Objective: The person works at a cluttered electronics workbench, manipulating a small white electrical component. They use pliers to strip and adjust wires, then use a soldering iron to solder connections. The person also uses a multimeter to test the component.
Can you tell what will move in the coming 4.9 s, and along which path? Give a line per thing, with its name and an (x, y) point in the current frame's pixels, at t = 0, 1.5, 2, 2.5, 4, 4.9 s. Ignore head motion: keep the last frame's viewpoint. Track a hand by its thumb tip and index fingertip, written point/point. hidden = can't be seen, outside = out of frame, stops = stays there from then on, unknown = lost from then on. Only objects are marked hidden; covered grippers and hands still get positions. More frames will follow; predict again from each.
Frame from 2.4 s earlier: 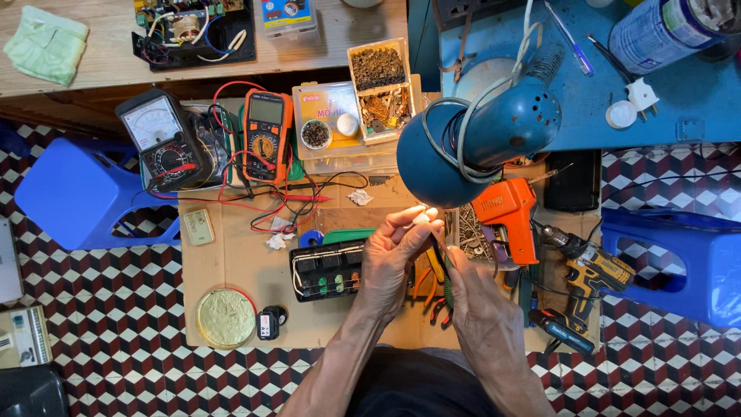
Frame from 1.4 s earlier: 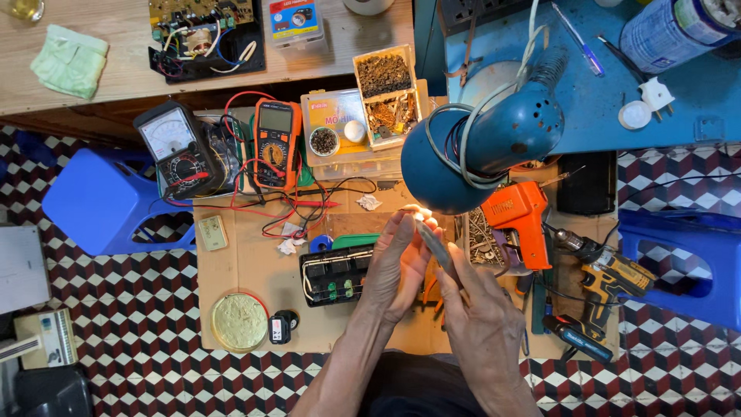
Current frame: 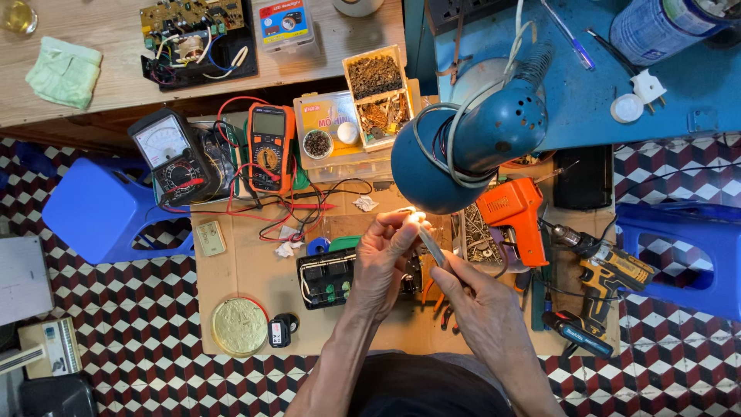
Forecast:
small white plug on black cord: (416, 218) (406, 224) (425, 225) (432, 225) stops
knife with orange handle: (434, 250) (460, 254) (471, 274) hidden hidden hidden
left hand: (408, 228)/(408, 217) (397, 229)/(405, 211) (415, 224)/(422, 213) (419, 223)/(423, 223) (414, 220)/(421, 221) (416, 227)/(428, 224)
right hand: (437, 273)/(441, 258) (459, 261)/(444, 258) (448, 239)/(443, 236) (445, 228)/(439, 230) (441, 223)/(434, 224) (445, 227)/(438, 233)

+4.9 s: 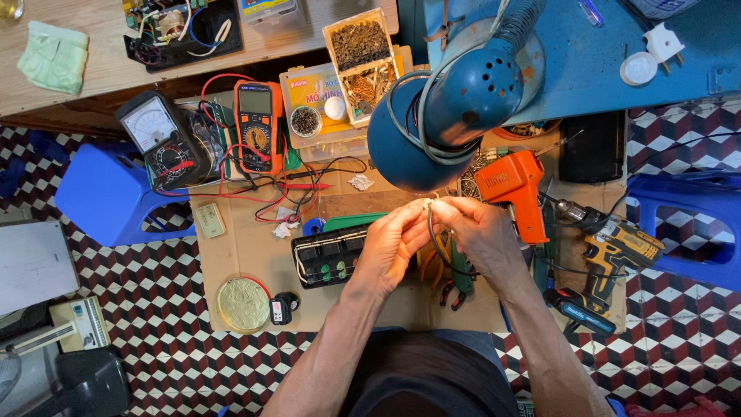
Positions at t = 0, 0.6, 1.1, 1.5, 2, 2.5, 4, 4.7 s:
knife with orange handle: hidden (472, 267) (467, 239) (466, 251) (455, 236) (496, 241) (474, 226) (469, 233)
left hand: (412, 207)/(425, 204) (417, 198)/(425, 200) (434, 207)/(440, 192) (413, 209)/(432, 201) (408, 223)/(429, 215) (427, 217)/(445, 200) (428, 212)/(425, 192) (430, 213)/(420, 191)
right hand: (440, 207)/(434, 213) (445, 219)/(437, 223) (456, 213)/(450, 214) (467, 220)/(432, 220) (452, 240)/(454, 271) (515, 257)/(498, 228) (485, 250)/(488, 238) (480, 253)/(475, 230)

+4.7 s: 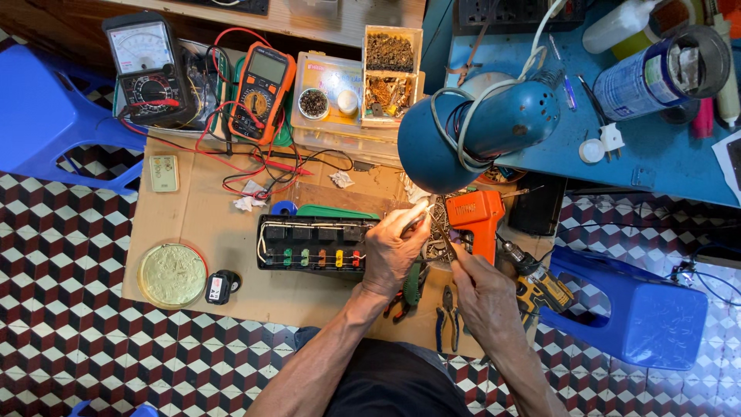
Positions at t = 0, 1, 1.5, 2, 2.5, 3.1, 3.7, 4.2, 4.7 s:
small white plug on black cord: (423, 207) (432, 213) (434, 218) (434, 220) (437, 216) (434, 216) (415, 211) (416, 226) (414, 237)
knife with orange handle: (452, 249) (471, 235) (449, 252) (456, 246) (458, 242) (451, 245) (448, 234) (452, 242) (454, 240)
left hand: (429, 221)/(425, 201) (427, 222)/(433, 208) (427, 228)/(434, 211) (428, 231)/(429, 224) (418, 217)/(433, 217) (431, 223)/(431, 212) (417, 222)/(411, 213) (411, 232)/(411, 223) (412, 241)/(412, 231)
right hand: (458, 267)/(455, 248) (481, 254)/(468, 260) (442, 222)/(435, 221) (445, 228)/(441, 228) (448, 221)/(443, 217) (448, 214)/(437, 218) (427, 236)/(430, 228) (434, 244)/(430, 237) (439, 242)/(433, 249)

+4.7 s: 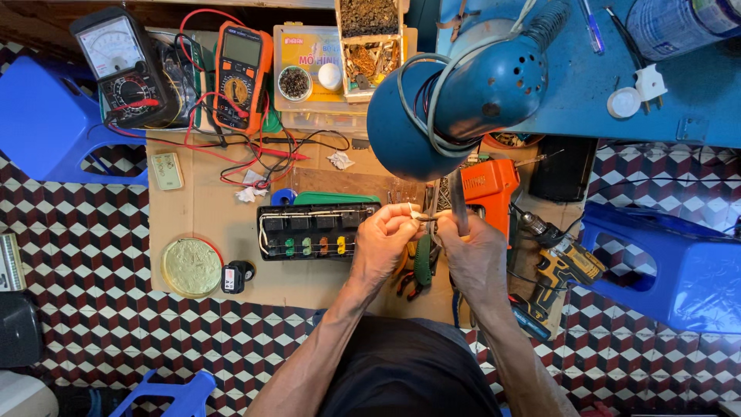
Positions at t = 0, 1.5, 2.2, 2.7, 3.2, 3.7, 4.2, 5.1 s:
small white plug on black cord: (417, 215) (418, 210) (412, 207) (420, 211) (398, 212) (359, 211) (364, 219) (373, 193)
knife with orange handle: (461, 218) (455, 221) (446, 230) (461, 231) (413, 252) (479, 290) (449, 292) (449, 292)
left hand: (416, 220)/(417, 207) (407, 211)/(417, 206) (401, 211)/(409, 205) (405, 210)/(420, 202) (388, 218)/(398, 213) (353, 220)/(362, 198) (360, 230)/(366, 208) (367, 197)/(373, 179)
right hand: (443, 222)/(438, 229) (434, 225)/(427, 215) (423, 236)/(421, 223) (434, 238)/(430, 223) (404, 266)/(406, 249) (483, 308)/(472, 310) (469, 275)/(477, 266) (474, 270)/(477, 270)

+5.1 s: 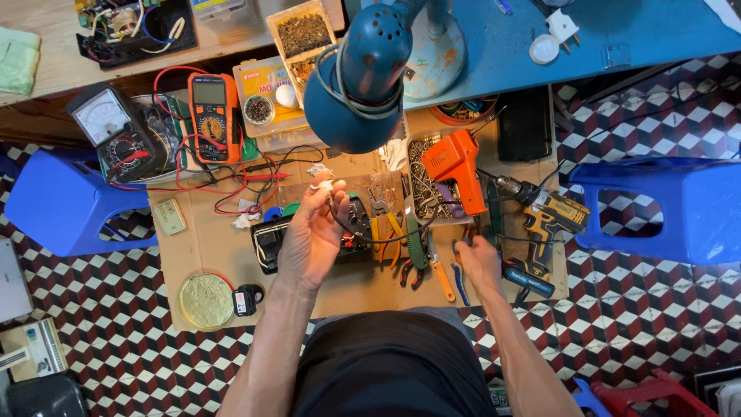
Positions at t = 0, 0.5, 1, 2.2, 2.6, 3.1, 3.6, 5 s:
small white plug on black cord: (324, 188) (338, 170) (337, 167) (336, 170) (336, 169) (339, 171) (338, 172) (353, 175)
screwdriver with blue and orange handle: (468, 235) (489, 302) (367, 247) (367, 251) (368, 250) (365, 252) (359, 254) (386, 251)
left hand: (319, 192)/(323, 177) (325, 173)/(333, 161) (327, 174)/(331, 163) (327, 175)/(339, 160) (325, 167)/(332, 165) (331, 172)/(337, 166) (328, 171)/(335, 165) (356, 190)/(356, 168)
right hand: (461, 246)/(466, 247) (486, 330)/(490, 300) (384, 258)/(389, 230) (389, 262)/(392, 232) (386, 262)/(389, 234) (379, 262)/(382, 226) (377, 265)/(378, 229) (402, 253)/(404, 225)

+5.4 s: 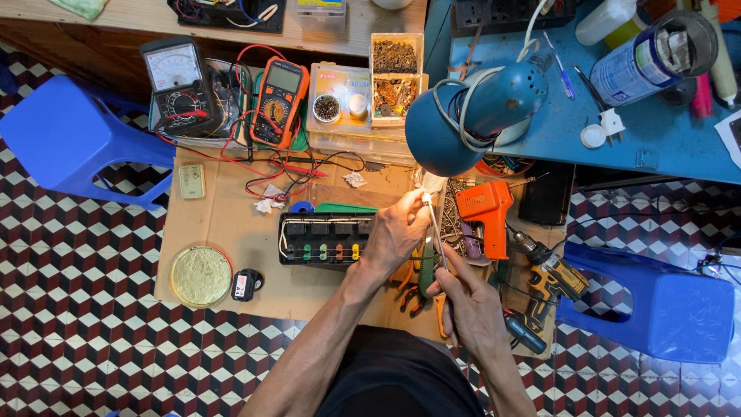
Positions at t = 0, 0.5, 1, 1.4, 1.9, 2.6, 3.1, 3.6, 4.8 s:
small white plug on black cord: (425, 198) (428, 206) (424, 207) (419, 210) (423, 220) (424, 209) (422, 197) (424, 199) (426, 191)
screwdriver with blue and orange handle: (446, 266) (466, 271) (451, 273) (441, 280) (464, 285) (466, 278) (452, 265) (459, 262) (461, 271)
left hand: (425, 208)/(425, 197) (427, 218)/(428, 202) (427, 215)/(425, 204) (420, 218)/(420, 207) (424, 228)/(427, 218) (425, 220)/(431, 207) (416, 204)/(426, 192) (416, 201)/(428, 194) (419, 200)/(423, 190)
right hand: (442, 274)/(443, 248) (468, 272)/(462, 251) (454, 277)/(450, 254) (438, 280)/(433, 255) (469, 282)/(451, 259) (472, 279)/(460, 257) (444, 278)/(453, 245) (453, 280)/(458, 244) (471, 260)/(448, 244)

